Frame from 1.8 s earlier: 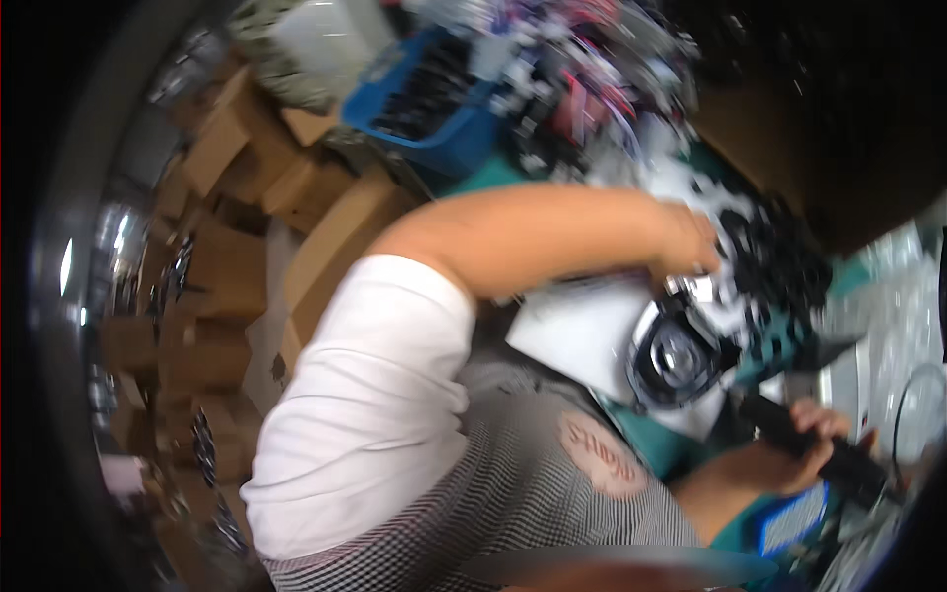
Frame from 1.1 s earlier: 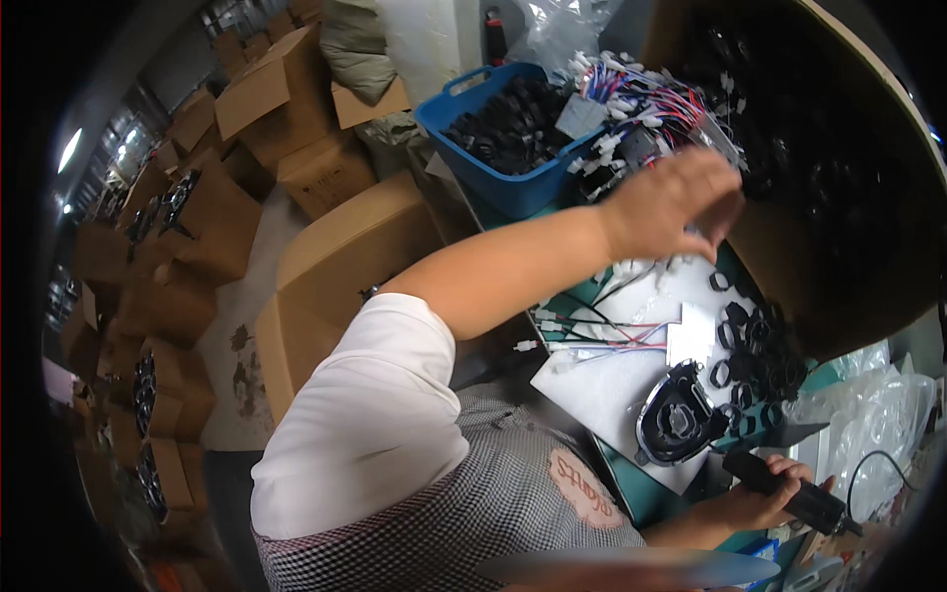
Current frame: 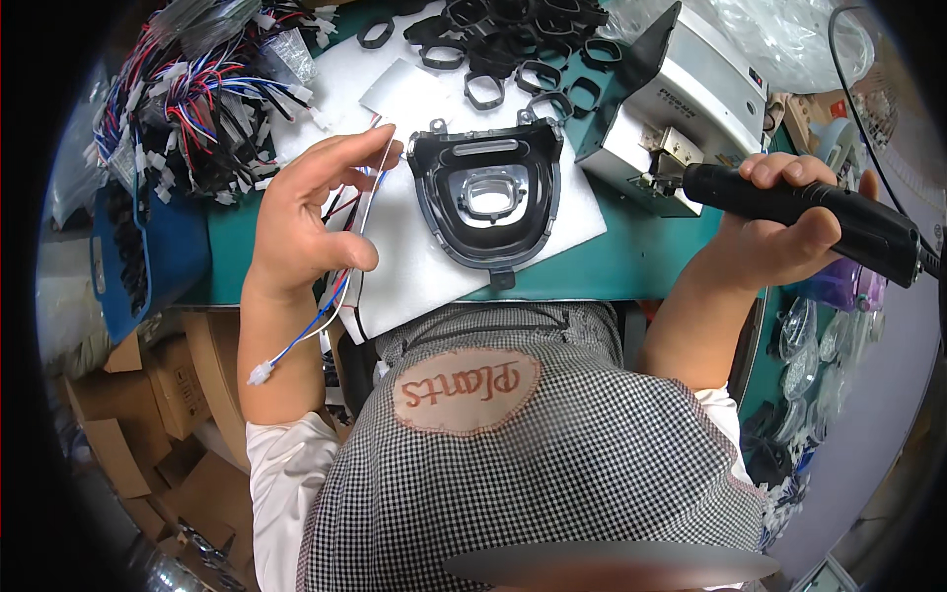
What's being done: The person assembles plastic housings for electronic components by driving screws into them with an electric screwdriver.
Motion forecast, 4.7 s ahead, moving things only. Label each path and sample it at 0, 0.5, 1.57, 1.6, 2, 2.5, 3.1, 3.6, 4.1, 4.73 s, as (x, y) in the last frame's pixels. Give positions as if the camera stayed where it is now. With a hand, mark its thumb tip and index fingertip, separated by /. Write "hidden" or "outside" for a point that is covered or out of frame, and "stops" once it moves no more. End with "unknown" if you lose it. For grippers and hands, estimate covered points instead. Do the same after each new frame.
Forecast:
black electric screwdriver: (799, 218) (767, 207) (662, 166) (658, 165) (681, 170) (805, 199) (706, 192) (591, 151) (465, 157) (580, 155)
black plastic lamp housing: (490, 195) (490, 195) (509, 198) (509, 199) (515, 197) (523, 202) (519, 205) (523, 202) (516, 213) (511, 210)
LED board with wires: (370, 200) (463, 196) (513, 186) (513, 186) (519, 184) (524, 191) (514, 192) (509, 183) (503, 188) (501, 194)
left hand: (369, 278)/(385, 126) (482, 248)/(455, 147) (519, 222)/(508, 142) (520, 223)/(508, 143) (526, 222)/(515, 142) (530, 223)/(522, 147) (499, 232)/(484, 148) (502, 229)/(486, 148) (506, 232)/(488, 159) (497, 236)/(470, 156)
right hand: (838, 243)/(863, 168) (859, 295)/(851, 134) (767, 282)/(747, 53) (756, 289)/(741, 51) (718, 198)/(735, 52) (856, 209)/(865, 152) (865, 317)/(835, 67) (735, 275)/outside (441, 277)/outside (659, 216)/outside

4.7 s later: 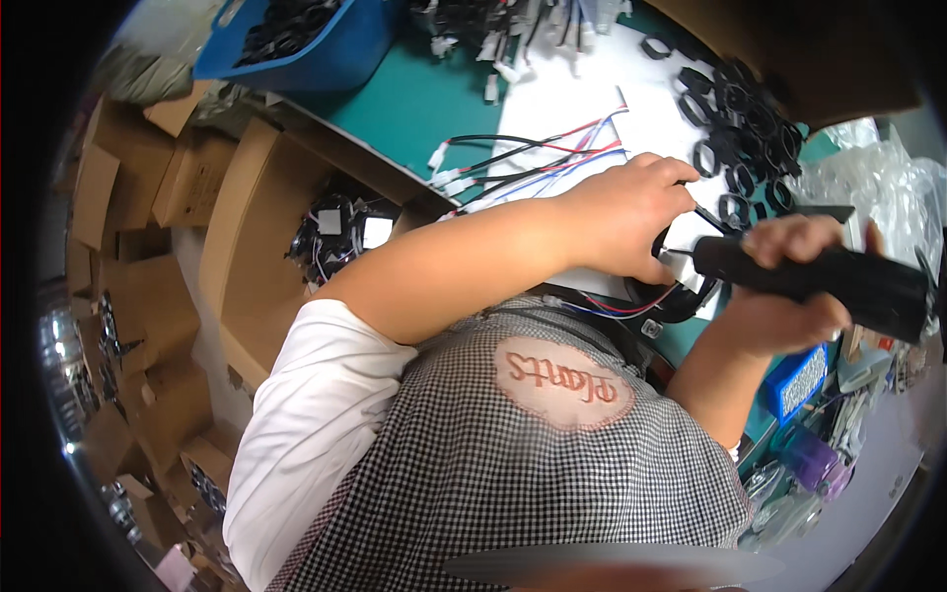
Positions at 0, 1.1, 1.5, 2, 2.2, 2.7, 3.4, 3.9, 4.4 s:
black electric screwdriver: (811, 278) (818, 290) (817, 299) (808, 293) (812, 289) (804, 291) (835, 317) (824, 299) (700, 293)
black plastic lamp housing: hidden hidden hidden hidden hidden hidden (719, 107) (732, 140) (749, 166)
left hand: (660, 270)/(686, 201) (305, 118)/(289, 111) (750, 25)/outside unknown
right hand: (848, 337)/(868, 219) (845, 334)/(863, 253) (804, 325)/(838, 255) (779, 306)/(819, 252) (777, 302)/(821, 248) (762, 312)/(818, 250) (844, 366)/(868, 270) (813, 344)/(827, 227) (668, 320)/(721, 241)

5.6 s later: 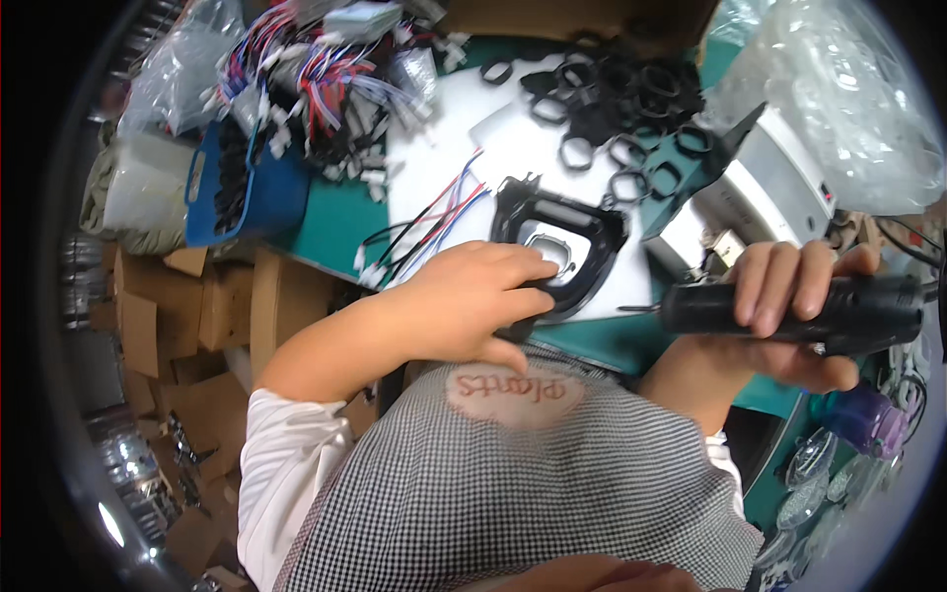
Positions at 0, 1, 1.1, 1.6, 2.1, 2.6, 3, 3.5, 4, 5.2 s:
black electric screwdriver: (792, 311) (827, 290) (819, 290) (791, 281) (768, 266) (758, 264) (759, 259) (753, 258) (746, 259) (766, 264)
small clear plastic lens: hidden hidden hidden (671, 114) (556, 253) stops
black plastic ring: (577, 152) (577, 152) (577, 152) (577, 152) (577, 152) (577, 152) (574, 152) (562, 234) (562, 255) (557, 252)
left hand: (522, 345)/(544, 298) (831, 82)/(827, 71) (835, 83)/(831, 72) (666, 122)/(671, 92) (555, 242)/(547, 226) (547, 243)/(547, 228) (548, 150)/(564, 143) (538, 258)/(538, 243) (541, 279)/(539, 268) (491, 188)/(535, 140)
right hand: (842, 404)/(873, 233) (826, 373)/(847, 225) (821, 367)/(842, 220) (840, 366)/(850, 220) (842, 342)/(844, 202) (842, 343)/(840, 197) (835, 333)/(830, 190) (841, 341)/(835, 193) (841, 339)/(831, 198) (844, 339)/(839, 201)

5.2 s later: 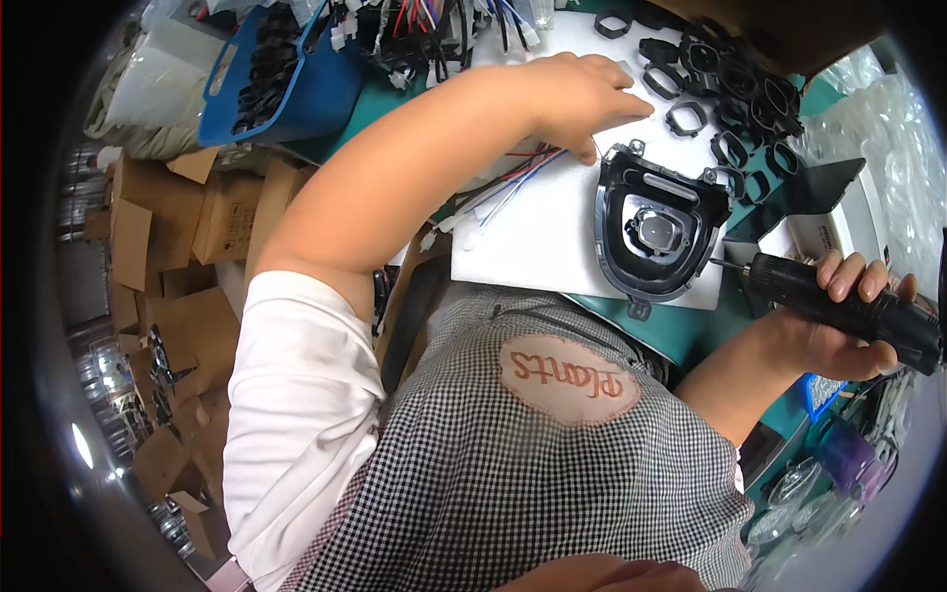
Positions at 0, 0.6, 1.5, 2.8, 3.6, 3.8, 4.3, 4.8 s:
black electric screwdriver: (843, 306) (856, 388) (858, 389) (823, 343) (813, 303) (817, 306) (813, 296) (822, 303)
LED board with wires: hidden (597, 97) (544, 66) (663, 227) (668, 228) (669, 230) stops
left hand: (581, 141)/(641, 106) (579, 125)/(608, 70) (538, 101)/(546, 21) (646, 253)/(670, 181) (652, 255)/(678, 188) (654, 255)/(680, 190) (657, 259)/(683, 191) (660, 259)/(688, 194)
right hand: (884, 391)/(910, 280) (860, 500)/(928, 396) (868, 448)/(917, 389) (850, 488)/(927, 329) (849, 439)/(902, 272) (854, 440)/(904, 279) (850, 421)/(900, 261) (861, 406)/(898, 270)

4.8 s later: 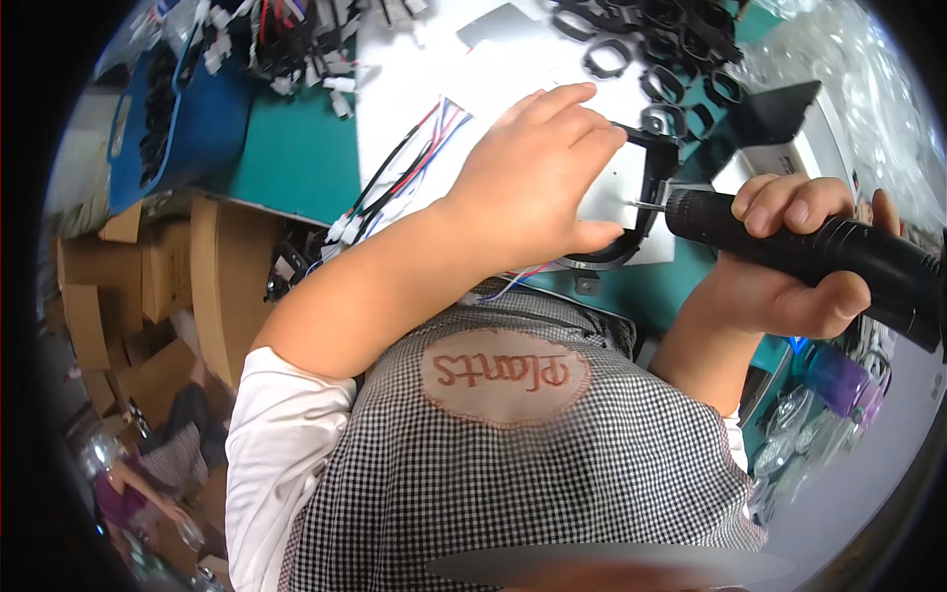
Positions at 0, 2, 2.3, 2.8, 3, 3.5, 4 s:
black electric screwdriver: (806, 249) (743, 227) (772, 224) (827, 234) (811, 223) (792, 209) (792, 207)
black plastic lamp housing: (607, 195) (613, 209) (615, 203) (264, 281) (282, 307) hidden hidden
left hand: (601, 216)/(622, 138) (593, 225)/(611, 145) (586, 223)/(597, 135) (238, 299)/(242, 281) (276, 312)/(260, 307) (285, 105)/(307, 81) unknown
right hand: (866, 366)/(891, 206) (762, 344)/(796, 59) (851, 345)/(864, 125) (906, 337)/(909, 207) (897, 312)/(895, 180) (836, 248)/(829, 147) (822, 242)/(814, 154)

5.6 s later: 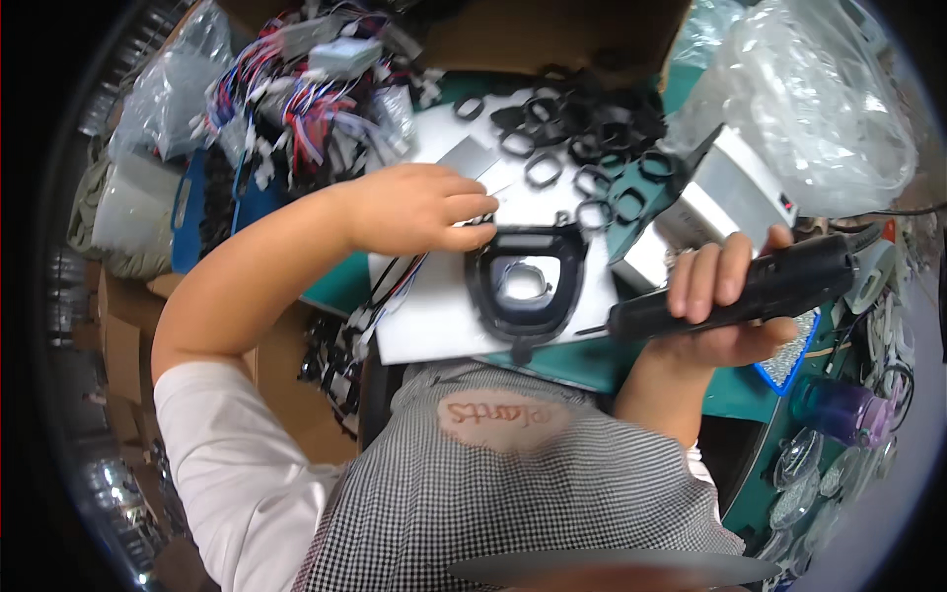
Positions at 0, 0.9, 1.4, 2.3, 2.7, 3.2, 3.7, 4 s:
black electric screwdriver: (735, 292) (762, 279) (728, 274) (704, 272) (705, 270) (709, 272) (699, 270) (692, 270)
small clear plastic lens: hidden hidden (650, 103) (526, 281) stops
black plastic ring: (543, 170) (543, 170) (543, 170) (543, 170) (543, 170) (510, 156) (522, 279) (524, 281)
left hand: (455, 232)/(486, 227) (807, 70)/(791, 45) (650, 91)/(657, 91) (520, 281)/(512, 272) (519, 186)/(518, 171) (508, 188)/(505, 163) (506, 308)/(507, 293) (513, 305)/(512, 291)
right hand: (796, 349)/(779, 217) (757, 340)/(743, 217) (775, 318)/(756, 206) (790, 312)/(754, 194) stops

